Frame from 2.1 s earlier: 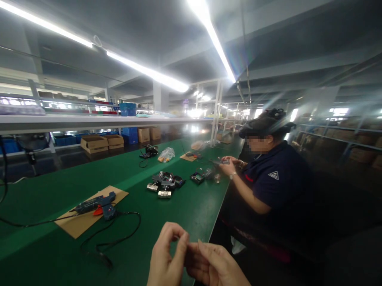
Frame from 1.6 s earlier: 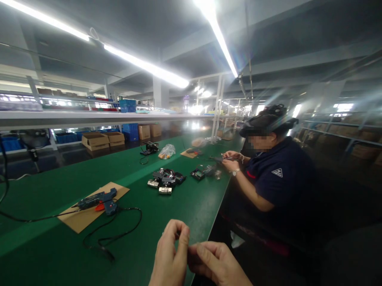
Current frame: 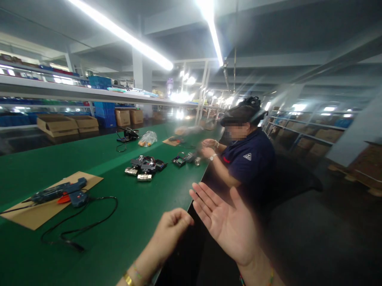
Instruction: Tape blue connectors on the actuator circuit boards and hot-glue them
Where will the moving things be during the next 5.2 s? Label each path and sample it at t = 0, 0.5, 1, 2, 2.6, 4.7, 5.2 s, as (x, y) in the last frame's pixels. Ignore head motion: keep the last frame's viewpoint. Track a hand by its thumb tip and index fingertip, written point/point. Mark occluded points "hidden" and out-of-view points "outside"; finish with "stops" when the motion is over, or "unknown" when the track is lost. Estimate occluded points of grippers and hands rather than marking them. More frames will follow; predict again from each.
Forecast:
left hand: (196, 214)/(192, 224) (156, 173)/(155, 178) (173, 193)/(171, 191) (161, 195)/(159, 185) (157, 208)/(154, 187) unknown
right hand: (228, 187)/(202, 183) (236, 190)/(216, 185) (172, 193)/(171, 179) (172, 190)/(167, 195) (198, 182)/(197, 196) unknown

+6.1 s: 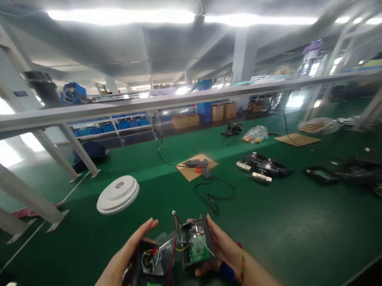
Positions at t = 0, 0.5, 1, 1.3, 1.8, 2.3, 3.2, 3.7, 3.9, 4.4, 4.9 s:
black valve actuator with green circuit board: (172, 254) (183, 252) (183, 248) (180, 246) (188, 248) (172, 245) stops
small white tape roll: (116, 283) (116, 283) (116, 283) (116, 283) (116, 283) (116, 283) (118, 285) (124, 284) outside (123, 284) (195, 242)
left hand: outside/(147, 223) (161, 280)/(172, 228) (159, 266)/(179, 224) (152, 268)/(169, 224) (183, 239)/(193, 230) (177, 283)/(180, 267) outside outside outside outside (197, 256)/(205, 251)
right hand: (204, 213)/(186, 220) (206, 236)/(198, 219) (203, 234)/(196, 227) (207, 238)/(195, 234) (202, 239)/(188, 240) (209, 249)/(201, 239) (197, 255)/(193, 246) (199, 242)/(194, 239) (200, 239)/(194, 236) (201, 240)/(197, 235) (212, 247)/(208, 244)

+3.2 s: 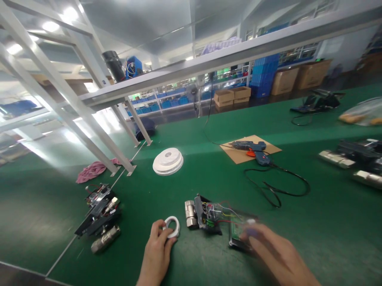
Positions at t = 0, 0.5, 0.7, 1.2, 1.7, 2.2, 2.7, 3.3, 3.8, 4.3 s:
small white tape roll: (171, 227) (176, 229) (177, 232) (176, 229) (252, 228) (246, 226) (247, 227) (243, 225) hidden hidden
left hand: (173, 235)/(174, 233) (172, 240)/(179, 234) (180, 249)/(182, 234) (179, 238)/(182, 236) (252, 242)/(264, 241) (243, 236)/(256, 234) (245, 242)/(258, 235) (252, 235)/(253, 235) unknown
right hand: (250, 240)/(242, 229) (256, 229)/(246, 223) (256, 227)/(246, 221) (258, 229)/(250, 221) (271, 241)/(263, 234) (266, 240)/(260, 233) (264, 240)/(259, 234) (266, 241)/(260, 233) (268, 235)/(258, 228) (248, 241)/(241, 238)

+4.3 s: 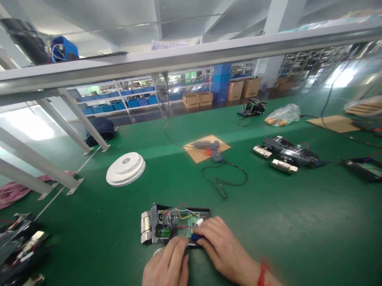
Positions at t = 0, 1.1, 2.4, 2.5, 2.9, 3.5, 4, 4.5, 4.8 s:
black valve actuator with green circuit board: (175, 225) (175, 225) (167, 187) stops
black valve actuator with green circuit board: hidden hidden outside outside outside outside (159, 258) (178, 243) (177, 233)
right hand: (200, 239)/(194, 238) (201, 246)/(200, 244) (191, 199)/(184, 191) (192, 199)/(185, 190) unknown

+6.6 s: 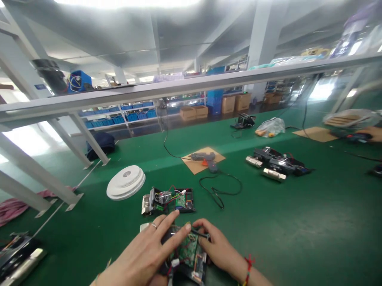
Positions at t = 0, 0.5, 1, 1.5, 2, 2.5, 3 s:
black valve actuator with green circuit board: (182, 253) (170, 241) (170, 244) (169, 240) (168, 241) (171, 238) (178, 245)
left hand: (156, 268)/(188, 226) (150, 253)/(163, 215) (148, 256)/(165, 215) (145, 253)/(162, 215) (151, 256)/(151, 245) (165, 246)/(167, 238) (182, 230)/(182, 228)
right hand: (200, 239)/(191, 229) (191, 227)/(181, 226) (190, 226)/(180, 227) (192, 223)/(180, 223) (189, 223)/(179, 222) stops

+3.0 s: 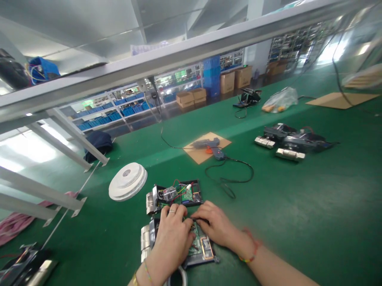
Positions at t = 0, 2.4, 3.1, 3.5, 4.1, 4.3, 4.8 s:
black valve actuator with green circuit board: (190, 243) (170, 237) (165, 244) (167, 246) (163, 253) stops
small white tape roll: (179, 277) outside outside outside outside outside (170, 271)
left hand: (192, 228)/(192, 226) outside (176, 254)/(185, 275) (178, 270)/outside (180, 264)/(185, 252) (183, 271)/(195, 257) (160, 261)/(172, 269)
right hand: (199, 220)/(190, 220) (184, 251)/(179, 241) (193, 254)/(197, 263) (198, 264)/(197, 271) (195, 254)/(190, 254) (186, 262)/(181, 266) (191, 245)/(193, 241)

